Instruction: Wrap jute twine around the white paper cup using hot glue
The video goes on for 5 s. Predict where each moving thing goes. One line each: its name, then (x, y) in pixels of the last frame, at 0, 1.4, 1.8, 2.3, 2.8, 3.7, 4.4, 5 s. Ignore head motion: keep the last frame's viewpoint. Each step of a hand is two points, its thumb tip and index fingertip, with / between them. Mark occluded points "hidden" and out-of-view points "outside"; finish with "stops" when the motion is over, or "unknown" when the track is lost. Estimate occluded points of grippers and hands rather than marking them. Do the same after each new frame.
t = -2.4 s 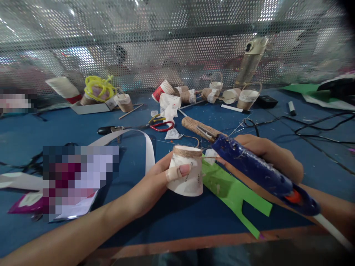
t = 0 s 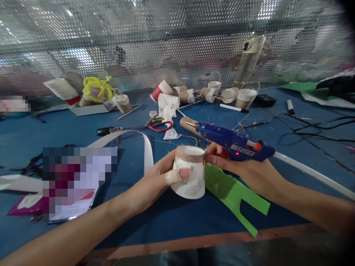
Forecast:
white printed paper cup: (189, 172) (180, 165) (180, 166) (178, 165) (175, 164) (174, 159) stops
blue hot glue gun: (233, 142) (244, 150) (244, 149) (246, 154) (250, 165) (252, 176) stops
jute twine strand: (206, 154) (198, 152) (194, 141) stops
left hand: (193, 170)/(201, 154) (182, 156)/(190, 146) (179, 156)/(190, 148) (176, 154)/(191, 146) (171, 151)/(187, 144) (177, 159)/(179, 144) (171, 156)/(179, 142) (176, 157)/(179, 143)
right hand: (201, 159)/(211, 158) (209, 164)/(215, 164) (215, 160)/(226, 162) (217, 166)/(226, 162) (223, 168)/(238, 171) (228, 171)/(244, 172) (232, 169)/(249, 172) (232, 169)/(248, 171)

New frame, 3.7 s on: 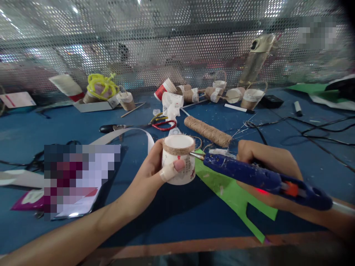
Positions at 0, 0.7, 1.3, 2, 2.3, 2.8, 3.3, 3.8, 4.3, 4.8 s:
white printed paper cup: (179, 159) (177, 161) (178, 159) (178, 160) (179, 162) (178, 162) (180, 165) (183, 166) (186, 176) (185, 168)
blue hot glue gun: (261, 179) (264, 176) (262, 177) (259, 171) (261, 178) (259, 169) (264, 149) (238, 148) (232, 140) (253, 144)
jute twine strand: (200, 140) (200, 140) (200, 140) (200, 140) (200, 140) (200, 140) (200, 140) (200, 140) (200, 140) (209, 156)
left hand: (182, 159)/(184, 144) (177, 156)/(184, 142) (182, 157)/(185, 143) (172, 153)/(185, 142) (182, 161)/(186, 147) (181, 160)/(186, 145) (186, 160)/(191, 146) (187, 159)/(194, 147) (187, 175)/(199, 159) (191, 163)/(197, 150)
right hand: (235, 172)/(252, 175) (238, 171)/(258, 174) (239, 171)/(257, 174) (236, 167)/(256, 171) (238, 173)/(256, 175) (236, 166)/(257, 171) (232, 149)/(237, 153) (212, 161)/(216, 146) (216, 149)/(219, 140) (215, 162)/(226, 150)

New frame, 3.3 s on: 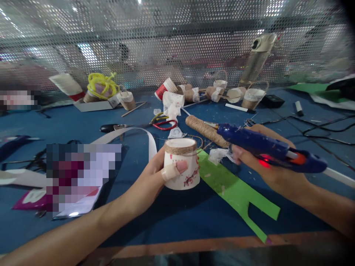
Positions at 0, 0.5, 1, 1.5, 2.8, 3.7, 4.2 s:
white printed paper cup: (181, 164) (184, 166) (187, 175) (186, 168) (183, 163) (189, 172) (190, 175)
blue hot glue gun: (265, 149) (239, 147) (233, 140) (255, 143) (252, 138) (245, 139) (244, 140)
jute twine strand: (200, 140) (200, 140) (200, 140) (211, 155) (212, 155) (213, 158) (214, 159)
left hand: (187, 160)/(192, 146) (188, 159)/(195, 147) (189, 175)/(201, 158) (192, 162)/(198, 150) (191, 161)/(192, 148) (199, 178)/(199, 158) (201, 180)/(201, 160)
right hand: (233, 149)/(238, 152) (213, 161)/(217, 146) (217, 149)/(220, 139) (216, 162)/(228, 150) (220, 153)/(224, 158) (218, 154)/(224, 156) (217, 155)/(222, 156)

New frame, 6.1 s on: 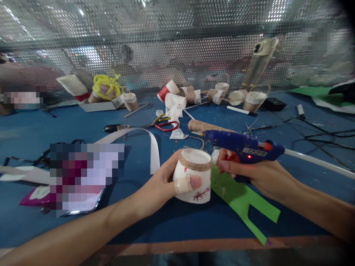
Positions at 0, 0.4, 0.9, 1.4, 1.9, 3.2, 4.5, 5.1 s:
white printed paper cup: (194, 176) (196, 178) (197, 179) (197, 174) (198, 172) (196, 166) (184, 160) (184, 160)
blue hot glue gun: (242, 146) (242, 146) (243, 150) (245, 151) (246, 151) (243, 152) (260, 173) (260, 174)
jute twine strand: (215, 165) (217, 166) (218, 167) (219, 167) (218, 163) (213, 160) (202, 140) (202, 140)
left hand: (204, 181)/(204, 162) (210, 185)/(205, 165) (210, 186)/(208, 165) (213, 192)/(206, 169) (208, 185)/(201, 159) (211, 173)/(209, 154) (193, 165)/(195, 145) (196, 165)/(192, 145)
right hand: (215, 163)/(220, 169) (213, 165)/(220, 168) (213, 165)/(221, 168) (212, 170)/(223, 165) (215, 161)/(221, 162) (213, 162)/(221, 163) (231, 173)/(247, 176) (231, 170)/(248, 174)

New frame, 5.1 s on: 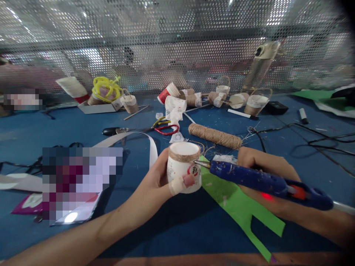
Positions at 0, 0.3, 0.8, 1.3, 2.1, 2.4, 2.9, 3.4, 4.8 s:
white printed paper cup: (184, 168) (183, 165) (183, 165) (182, 165) (183, 165) (182, 166) (184, 167) (199, 197) (206, 198)
blue hot glue gun: (264, 184) (263, 184) (263, 187) (263, 179) (260, 188) (256, 179) (249, 163) (231, 145) (233, 125)
left hand: (196, 174)/(193, 152) (197, 173)/(188, 152) (196, 174)/(187, 151) (195, 171)/(188, 151) (198, 172)/(191, 153) (196, 172)/(191, 152) (199, 174)/(195, 152) (206, 213)/(216, 187) (206, 207)/(220, 188)
right hand: (233, 178)/(251, 183) (237, 179)/(255, 184) (240, 180)/(254, 186) (241, 175)/(258, 182) (242, 181)/(258, 185) (241, 176)/(260, 183) (234, 164)/(246, 169) (230, 160)/(229, 151) (230, 143)/(236, 135)

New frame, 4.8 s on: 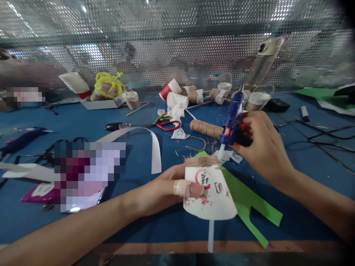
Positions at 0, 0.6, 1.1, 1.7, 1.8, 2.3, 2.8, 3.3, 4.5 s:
white printed paper cup: (207, 188) (207, 191) (207, 192) (204, 185) (203, 184) (202, 184) (198, 178) (194, 180) (195, 179)
blue hot glue gun: (234, 120) (228, 128) (225, 131) (240, 141) (239, 141) (235, 143) (242, 150) (252, 152) (251, 152)
jute twine strand: (204, 142) (204, 142) (204, 142) (204, 142) (204, 142) (204, 142) (214, 163) (214, 166) (215, 167)
left hand: (207, 194)/(220, 179) (210, 198)/(225, 179) (209, 202)/(224, 186) (209, 197)/(220, 178) (209, 197)/(218, 181) (210, 196)/(217, 165) (205, 182)/(209, 161) (203, 176)/(203, 161) (204, 174)/(200, 156)
right hand: (231, 138)/(237, 130) (230, 145)/(233, 136) (228, 148)/(228, 138) (223, 153)/(214, 145) (223, 155)/(210, 148) (219, 157)/(212, 154) (213, 174)/(226, 164) (217, 168)/(229, 162) (215, 171)/(231, 165)

